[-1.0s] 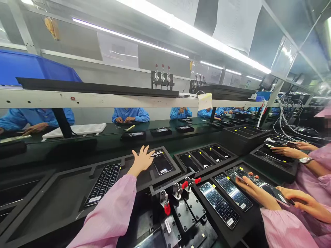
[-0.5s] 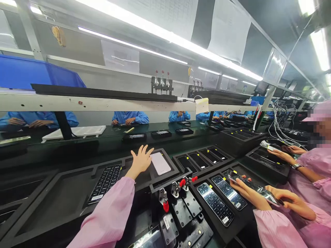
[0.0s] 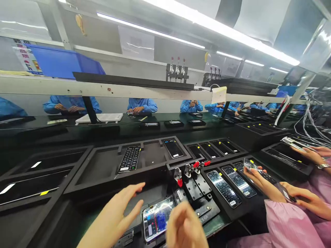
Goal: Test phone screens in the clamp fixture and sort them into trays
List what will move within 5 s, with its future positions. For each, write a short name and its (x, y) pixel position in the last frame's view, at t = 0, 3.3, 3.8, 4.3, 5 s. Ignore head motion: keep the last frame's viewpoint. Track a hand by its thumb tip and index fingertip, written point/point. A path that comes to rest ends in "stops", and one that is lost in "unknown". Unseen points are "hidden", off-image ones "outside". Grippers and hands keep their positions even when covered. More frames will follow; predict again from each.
smartphone with lit test screen: (158, 218) hidden hidden (167, 215) (167, 214)
black sliding fixture plate: (161, 238) hidden hidden (160, 238) (169, 231)
red-handled toggle clamp: (196, 165) hidden hidden (191, 178) (192, 179)

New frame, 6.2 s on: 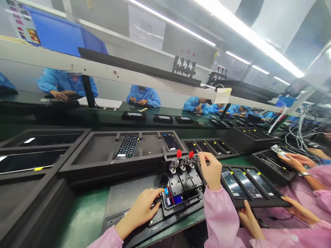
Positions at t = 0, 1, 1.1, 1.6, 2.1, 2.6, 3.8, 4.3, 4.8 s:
smartphone with lit test screen: (176, 198) (176, 199) (176, 199) (175, 200) (175, 200) (175, 200) hidden (122, 217) (122, 218)
black sliding fixture plate: (178, 209) (177, 209) (177, 208) (176, 208) (176, 209) (176, 209) hidden (114, 230) (114, 230)
red-handled toggle clamp: (199, 157) (194, 169) (194, 169) (194, 169) (195, 167) (195, 169) (203, 159) stops
right hand: (202, 155)/(200, 157) (198, 188)/(200, 186) (198, 188)/(200, 187) (201, 190)/(203, 188) (195, 166)/(196, 168) (191, 168)/(192, 175) (167, 230)/(170, 224) (148, 204)/(142, 193) (147, 205)/(139, 185)

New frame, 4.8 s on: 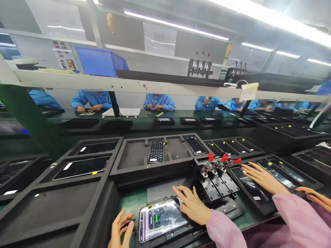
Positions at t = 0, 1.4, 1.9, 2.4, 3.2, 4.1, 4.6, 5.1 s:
smartphone with lit test screen: (162, 218) (133, 155) stops
smartphone with film and yellow sticker: (194, 145) hidden hidden (181, 126) (170, 214) (169, 213) (168, 214) (187, 208)
black sliding fixture plate: (167, 236) (167, 236) (167, 236) (167, 236) (167, 236) (167, 236) (167, 236) (196, 227)

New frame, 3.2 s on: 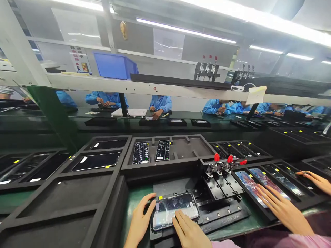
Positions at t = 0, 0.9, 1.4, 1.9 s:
smartphone with film and yellow sticker: (175, 210) (176, 210) (175, 211) (195, 206)
black sliding fixture plate: (173, 229) (173, 229) (173, 229) (201, 221)
left hand: (155, 201)/(157, 195) (163, 194)/(164, 199) (165, 196)/(164, 201) (185, 200)/(184, 206)
right hand: (180, 228)/(173, 220) (178, 244)/(177, 222) (207, 231)/(199, 224) (245, 178)/(235, 168)

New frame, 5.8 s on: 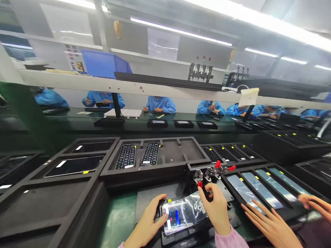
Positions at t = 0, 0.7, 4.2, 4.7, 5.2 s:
smartphone with film and yellow sticker: (184, 212) (185, 213) hidden (189, 209) (189, 208)
black sliding fixture plate: (186, 229) (189, 231) hidden (193, 226) (194, 225)
red-handled toggle clamp: (200, 185) (200, 185) hidden (202, 160) (202, 160)
red-handled toggle clamp: (218, 165) (218, 165) hidden hidden (211, 179)
left hand: (165, 214)/(165, 197) (166, 245)/(170, 200) (111, 224)/(114, 210) (185, 243)/(182, 197) (182, 234)/(184, 197)
right hand: (235, 209)/(229, 203) (201, 188)/(205, 192) unknown

